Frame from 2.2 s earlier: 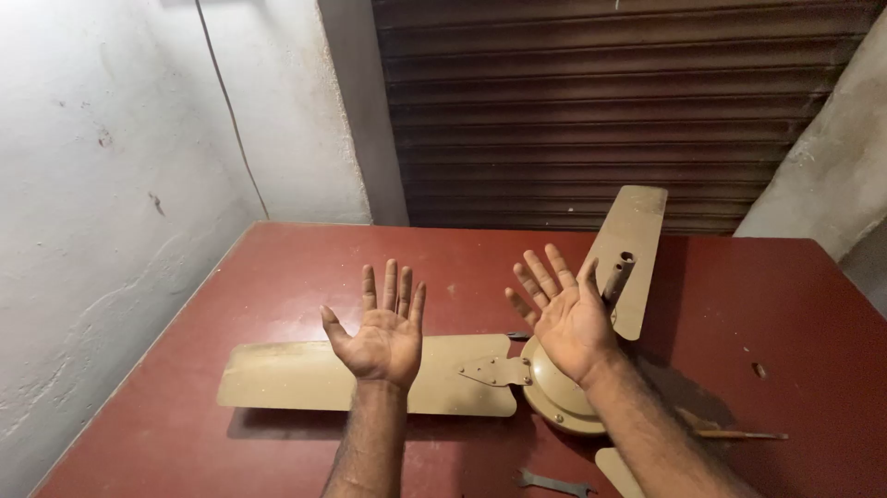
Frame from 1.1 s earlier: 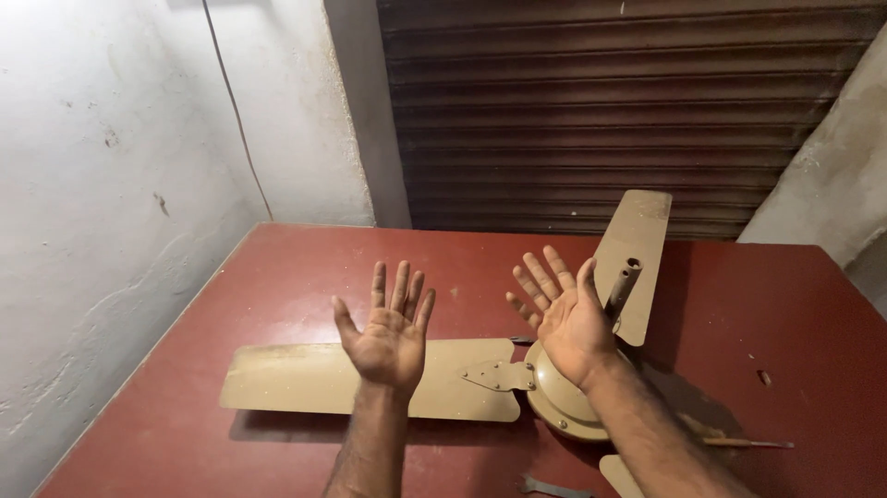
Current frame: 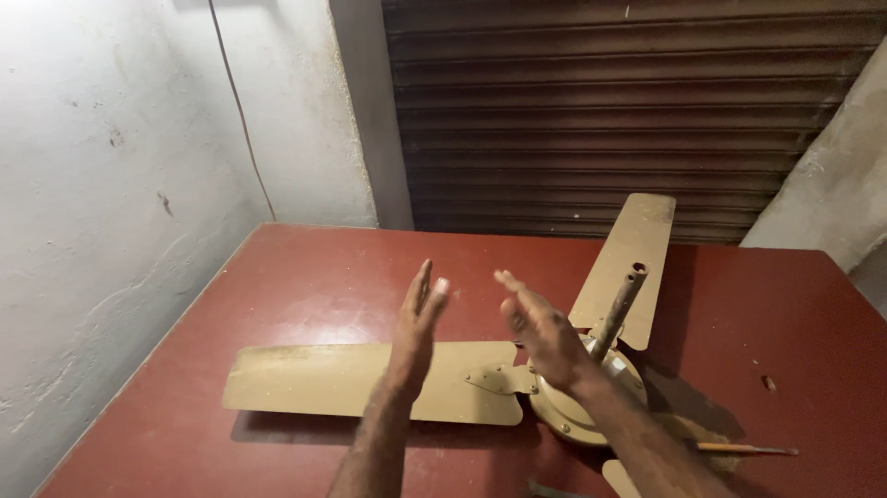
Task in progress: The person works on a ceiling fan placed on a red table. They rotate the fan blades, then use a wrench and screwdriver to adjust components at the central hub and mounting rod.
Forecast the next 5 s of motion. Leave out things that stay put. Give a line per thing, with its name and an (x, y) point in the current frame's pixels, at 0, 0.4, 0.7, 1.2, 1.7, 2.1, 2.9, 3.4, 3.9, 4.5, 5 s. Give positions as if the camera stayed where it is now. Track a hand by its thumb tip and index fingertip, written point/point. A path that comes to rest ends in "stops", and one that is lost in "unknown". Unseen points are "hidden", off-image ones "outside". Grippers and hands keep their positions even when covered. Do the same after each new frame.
left hand: (444, 286)/(424, 262) (342, 314)/(389, 286) (335, 334)/(383, 305) (413, 292)/(438, 269) (524, 351)/(501, 302) (494, 397)/(472, 337) (494, 400)/(467, 345) (491, 416)/(463, 362) (482, 444)/(460, 387) (485, 468)/(459, 401) outside/(449, 432)
right hand: (515, 307)/(505, 278) (582, 274)/(527, 270) (594, 281)/(535, 278) (548, 298)/(534, 289) (630, 279)/(646, 259) (634, 292)/(600, 293) (631, 293)/(604, 308) (631, 287)/(602, 303) stops

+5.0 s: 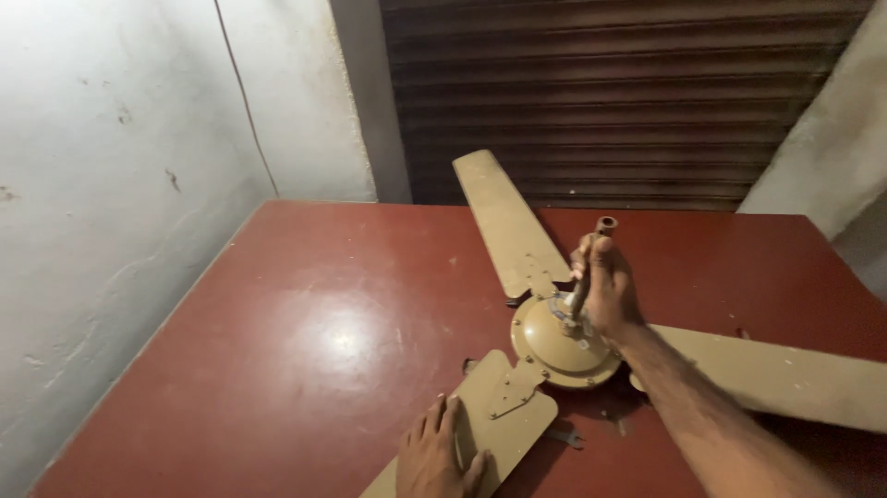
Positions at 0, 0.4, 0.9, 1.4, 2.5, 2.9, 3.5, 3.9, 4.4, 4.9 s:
left hand: (484, 456)/(449, 393) outside/(474, 431) outside/(510, 466) outside/(538, 476) (445, 421)/(424, 419) (364, 370)/(370, 368) (366, 357)/(369, 361) (365, 366)/(367, 368) (361, 400)/(362, 400) (388, 429)/(379, 424)
right hand: (608, 241)/(583, 258) (603, 237)/(583, 256) (603, 239)/(584, 259) (596, 236)/(579, 252) (588, 240)/(572, 260) (590, 243)/(571, 261) (602, 251)/(578, 268) stops

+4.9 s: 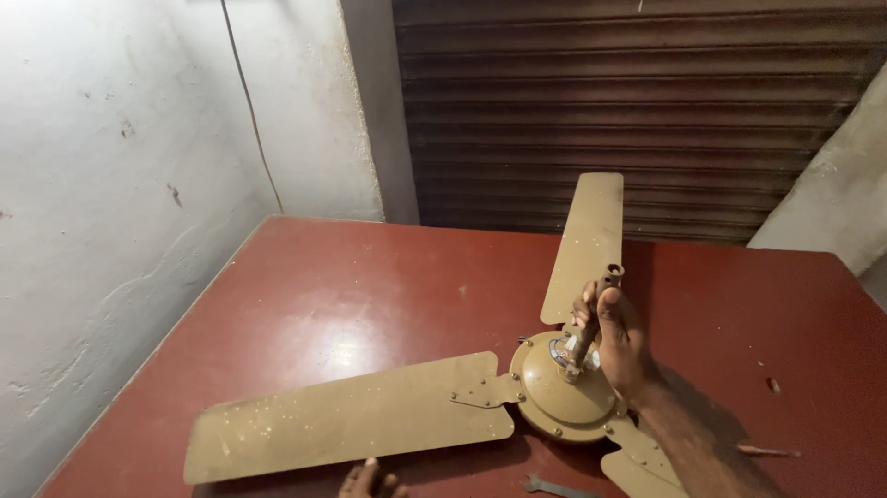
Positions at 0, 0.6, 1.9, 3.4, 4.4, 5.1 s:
left hand: (385, 457)/(375, 451) (413, 432)/(365, 372) outside/(355, 443) outside outside outside/(420, 442)
right hand: (614, 292)/(585, 305) (536, 423)/(531, 374) (553, 432)/(531, 386) (512, 450)/(531, 392) (545, 462)/(559, 419) (575, 459)/(575, 412)

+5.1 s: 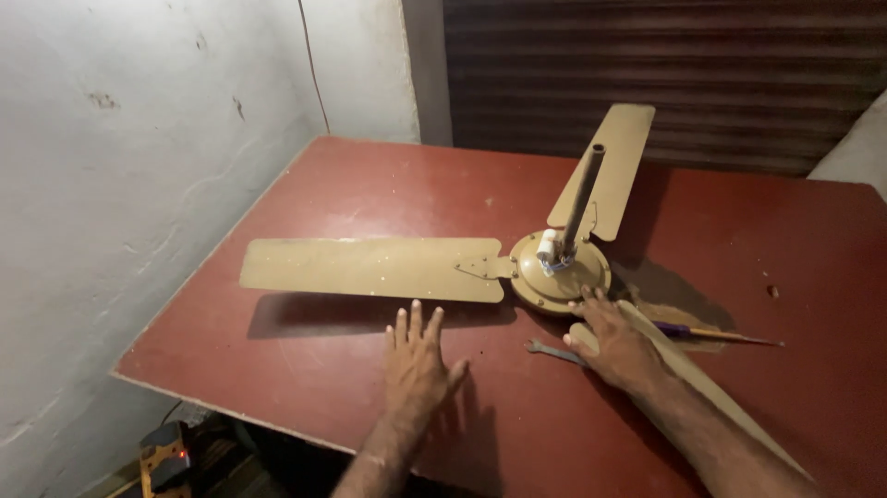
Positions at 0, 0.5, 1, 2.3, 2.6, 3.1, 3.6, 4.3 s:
left hand: (467, 365)/(435, 306) (469, 338)/(442, 282) (472, 330)/(451, 276) (472, 343)/(439, 303) (472, 356)/(442, 310) (478, 371)/(449, 322) (490, 394)/(465, 348) (519, 425)/(497, 386)
right hand: (568, 340)/(574, 306) (583, 341)/(582, 308) (590, 345)/(584, 308) (568, 336)/(570, 289) (567, 335)/(576, 291) (517, 359)/(511, 312) (529, 372)/(520, 326) (550, 383)/(548, 338)

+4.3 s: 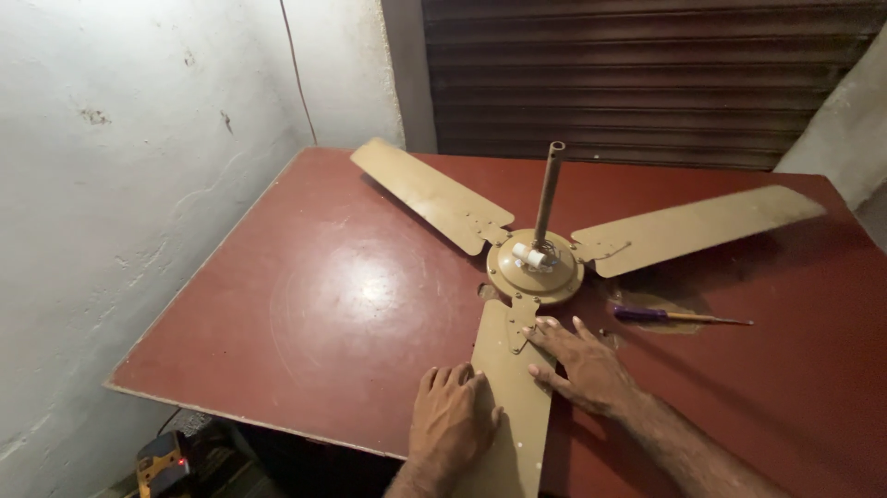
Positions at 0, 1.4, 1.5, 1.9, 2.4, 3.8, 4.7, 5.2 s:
left hand: (501, 408)/(479, 373) (565, 444)/(543, 394) (571, 445)/(548, 393) (585, 444)/(576, 391) (538, 351)/(516, 293) (505, 300)/(480, 253) (502, 288)/(477, 246) (502, 290)/(472, 247)
right hand: (530, 370)/(528, 328) (565, 352)/(567, 325) (566, 351)/(569, 325) (573, 346)/(576, 320) (558, 325)/(585, 287) (534, 302)/(566, 255) (515, 292)/(563, 240) (518, 291)/(557, 240)

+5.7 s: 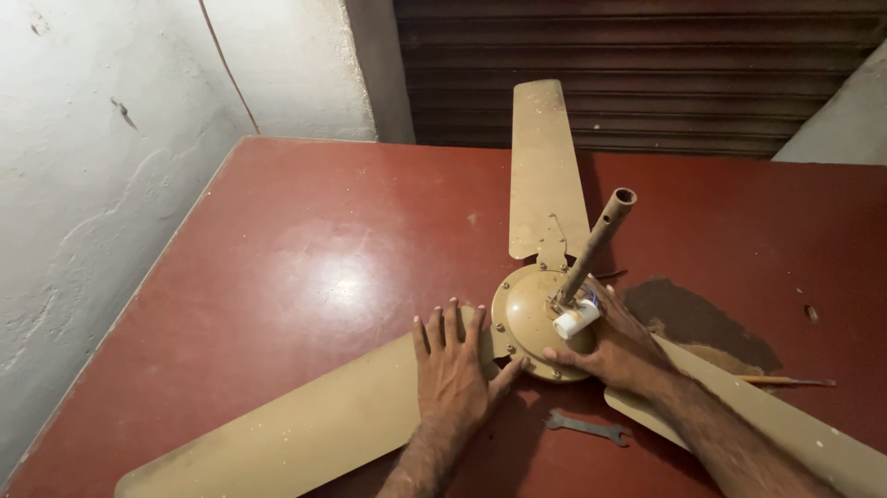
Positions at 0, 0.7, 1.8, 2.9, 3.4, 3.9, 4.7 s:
left hand: (526, 360)/(474, 304) (532, 347)/(477, 286) (548, 354)/(486, 296) (516, 404)/(453, 324) (518, 406)/(454, 327) (509, 396)/(453, 322) (503, 384)/(459, 309)
right hand: (542, 361)/(563, 282) (548, 363)/(607, 284) (552, 372)/(588, 284) (562, 370)/(595, 290) (567, 370)/(595, 294) (565, 358)/(594, 276) (564, 362)/(604, 300)

